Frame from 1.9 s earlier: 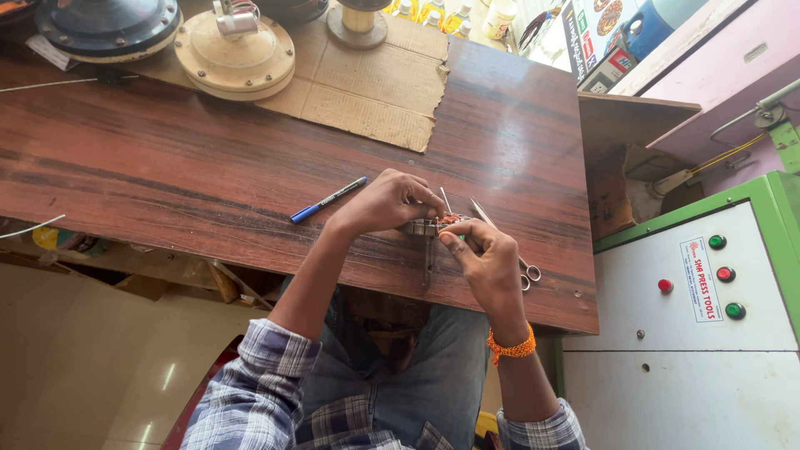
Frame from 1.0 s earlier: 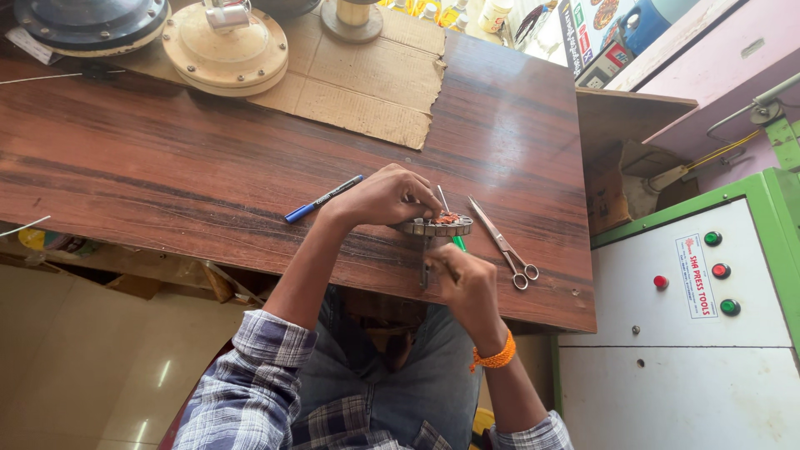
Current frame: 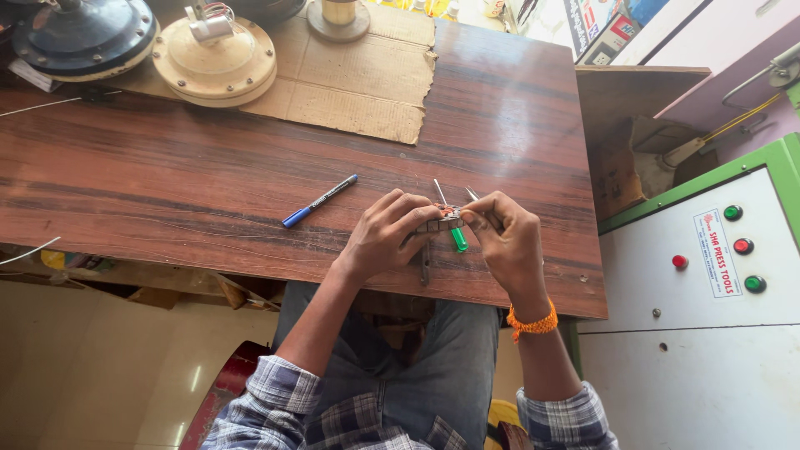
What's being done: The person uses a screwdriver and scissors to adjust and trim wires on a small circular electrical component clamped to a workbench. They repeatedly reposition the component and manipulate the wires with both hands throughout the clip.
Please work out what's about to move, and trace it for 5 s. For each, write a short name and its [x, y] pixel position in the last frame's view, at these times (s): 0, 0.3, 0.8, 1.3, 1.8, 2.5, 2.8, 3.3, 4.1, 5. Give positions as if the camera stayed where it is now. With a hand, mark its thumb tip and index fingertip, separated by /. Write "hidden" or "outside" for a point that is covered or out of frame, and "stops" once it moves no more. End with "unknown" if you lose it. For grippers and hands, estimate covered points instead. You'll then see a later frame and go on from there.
thin copper wire: [459, 212] [446, 202] [438, 186] [454, 172] [434, 183] [433, 238] [439, 258] [477, 240] [450, 193] [441, 233]
left hand: [434, 235]/[441, 209] [435, 234]/[443, 211] [436, 235]/[444, 208] [439, 235]/[438, 209] [440, 198]/[449, 190] [437, 208]/[440, 207] [446, 223]/[438, 201] [434, 238]/[443, 207] [441, 238]/[442, 205] [430, 213]/[441, 201]
right hand: [464, 211]/[466, 214] [455, 200]/[452, 199] [441, 183]/[442, 181] [461, 167]/[462, 168] [436, 178]/[440, 177] [440, 242]/[442, 237] [443, 263]/[443, 258] [484, 241]/[488, 241] [454, 189]/[460, 189] [449, 234]/[442, 230]

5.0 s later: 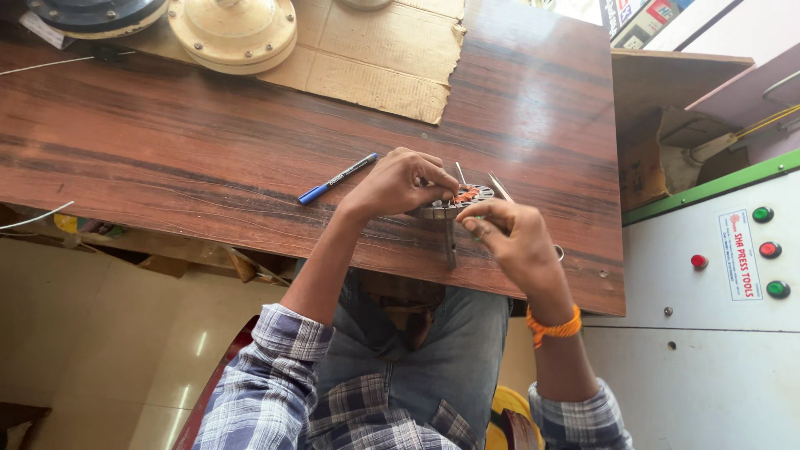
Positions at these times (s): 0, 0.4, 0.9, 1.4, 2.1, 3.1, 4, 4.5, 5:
thin copper wire: [460, 219] [454, 236] [499, 239] [481, 201] hidden hidden [490, 190] [464, 146] [463, 183]
left hand: [449, 198]/[461, 186] [456, 204]/[462, 185] [442, 219]/[452, 194] [447, 224]/[449, 191] [451, 190]/[458, 182] [458, 222]/[471, 192] [457, 220]/[465, 195] [459, 197]/[454, 160] [450, 194]/[459, 183]
right hand: [468, 221]/[461, 216] [461, 246]/[459, 240] [519, 247]/[517, 244] [520, 212]/[483, 194] [478, 229]/[467, 211] [456, 286]/[447, 270] [502, 186]/[499, 184] [468, 141]/[471, 140] [469, 178]/[467, 178]

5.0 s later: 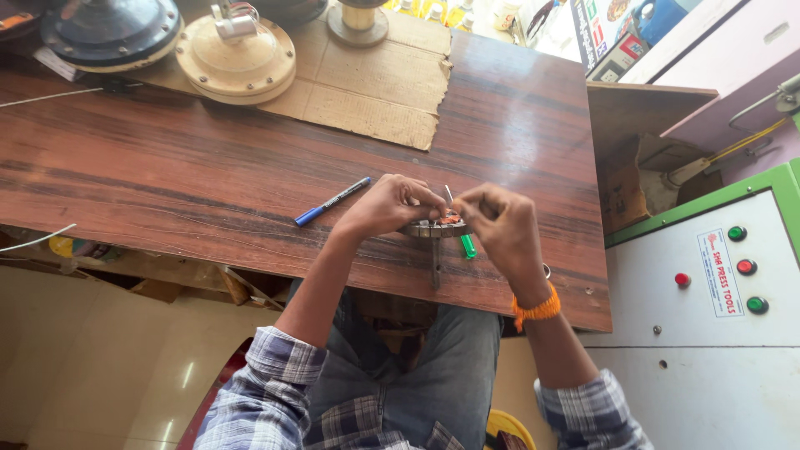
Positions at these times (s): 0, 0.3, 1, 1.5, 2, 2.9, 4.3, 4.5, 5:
thin copper wire: [452, 206] [443, 237] [469, 255] [487, 268] [472, 221] [443, 225] hidden hidden [477, 243]
left hand: [441, 216]/[449, 206] [438, 218]/[452, 209] [446, 244]/[457, 213] [432, 245]/[440, 221] [438, 242]/[446, 218] [433, 216]/[449, 209] [446, 234]/[455, 206] [444, 256]/[460, 222] [444, 244]/[456, 219]
right hand: [458, 202]/[457, 201] [447, 242]/[450, 235] [451, 263]/[451, 259] [497, 271]/[501, 273] [480, 213]/[485, 220] [451, 227]/[452, 224] [445, 257]/[442, 253] [444, 271]/[441, 261] [485, 246]/[488, 248]

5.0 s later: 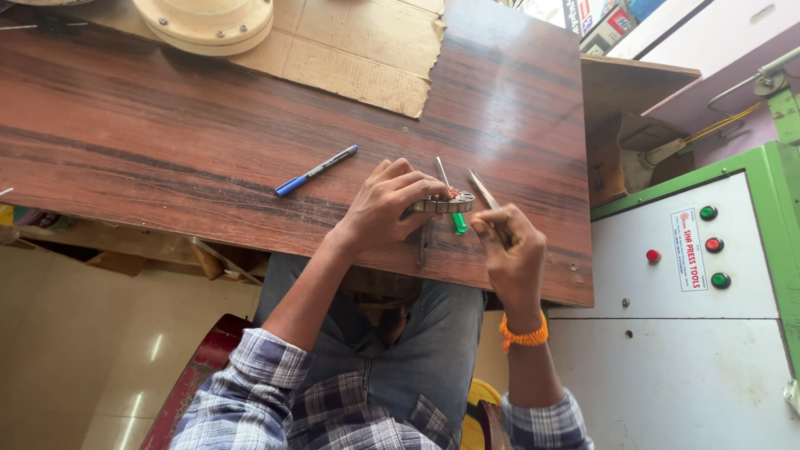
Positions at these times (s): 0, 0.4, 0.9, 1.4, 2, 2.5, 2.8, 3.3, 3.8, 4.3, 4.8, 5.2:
thin copper wire: [468, 217] [451, 191] [458, 186] [460, 186] [457, 177] [443, 165] [455, 190] [470, 190] [428, 227] [435, 246] [459, 261] [474, 204]
left hand: [434, 218]/[448, 192] [434, 221]/[444, 189] [431, 220]/[445, 187] [431, 218]/[442, 187] [433, 219]/[444, 187] [449, 185]/[443, 170] [439, 184]/[447, 183] [434, 187]/[449, 182] [426, 188]/[445, 188] [444, 181]/[449, 186] [433, 222]/[444, 192] [432, 217]/[443, 188]
right hand: [476, 221]/[478, 222] [459, 185]/[460, 186] [464, 183]/[467, 184] [466, 186]/[470, 186] [462, 171]/[466, 174] [450, 159]/[456, 160] [462, 189]/[460, 190] [478, 189]/[479, 186] [437, 231]/[437, 226] [444, 254]/[439, 252] [465, 271]/[464, 267] [486, 208]/[479, 210]

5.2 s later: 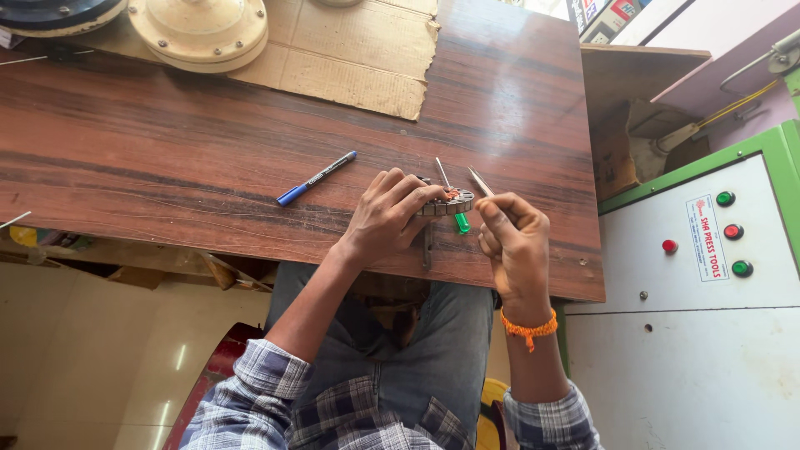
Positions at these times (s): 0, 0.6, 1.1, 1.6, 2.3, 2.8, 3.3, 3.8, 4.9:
thin copper wire: [475, 202] [461, 154] [455, 176] [460, 200] [450, 243] [468, 212] [461, 192] [448, 178] [461, 242]
left hand: [434, 218]/[442, 188] [442, 213]/[442, 173] [438, 193]/[445, 180] [431, 193]/[445, 179] [447, 223]/[461, 189] [434, 222]/[445, 193] [435, 224]/[443, 192] [445, 187]/[451, 181] [437, 225]/[447, 194]
right hand: [487, 206]/[480, 209] [467, 146]/[464, 149] [458, 172]/[459, 174] [467, 199]/[466, 195] [462, 250]/[455, 243] [473, 212]/[475, 210] [467, 189]/[469, 188] [453, 174]/[459, 174] [469, 248]/[465, 241]

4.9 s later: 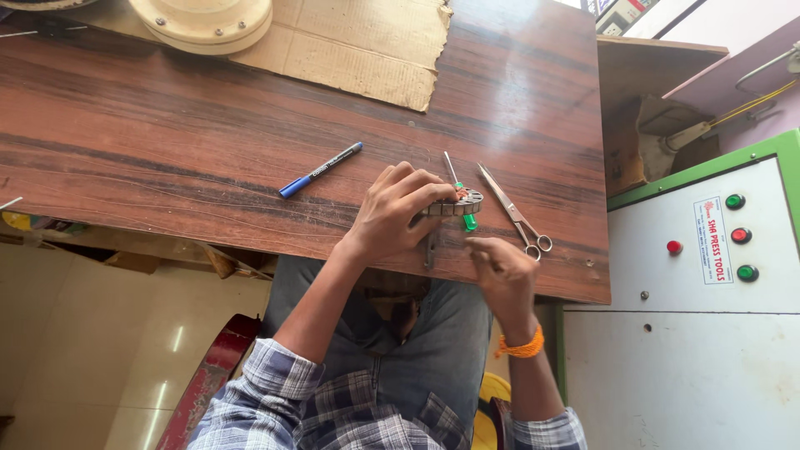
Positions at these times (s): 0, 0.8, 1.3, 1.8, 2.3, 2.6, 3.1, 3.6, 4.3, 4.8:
thin copper wire: [466, 239] [456, 167] [452, 194] [441, 220] [447, 250] [488, 229] [477, 185] [454, 176] [460, 201] [439, 239]
left hand: [443, 222]/[455, 191] [457, 196]/[448, 160] [433, 189]/[443, 183] [436, 190]/[452, 182] [451, 223]/[464, 190] [441, 217]/[453, 190] [447, 216]/[455, 190] [453, 184]/[456, 178] [437, 183]/[449, 180] [434, 185]/[444, 191]
right hand: [474, 245]/[470, 238] [461, 165]/[471, 164] [459, 194]/[458, 191] [451, 222]/[447, 217] [460, 260]/[453, 255] [498, 233]/[495, 228] [483, 183]/[482, 182] [460, 172]/[464, 172] [465, 204]/[468, 195] [446, 237]/[445, 233]

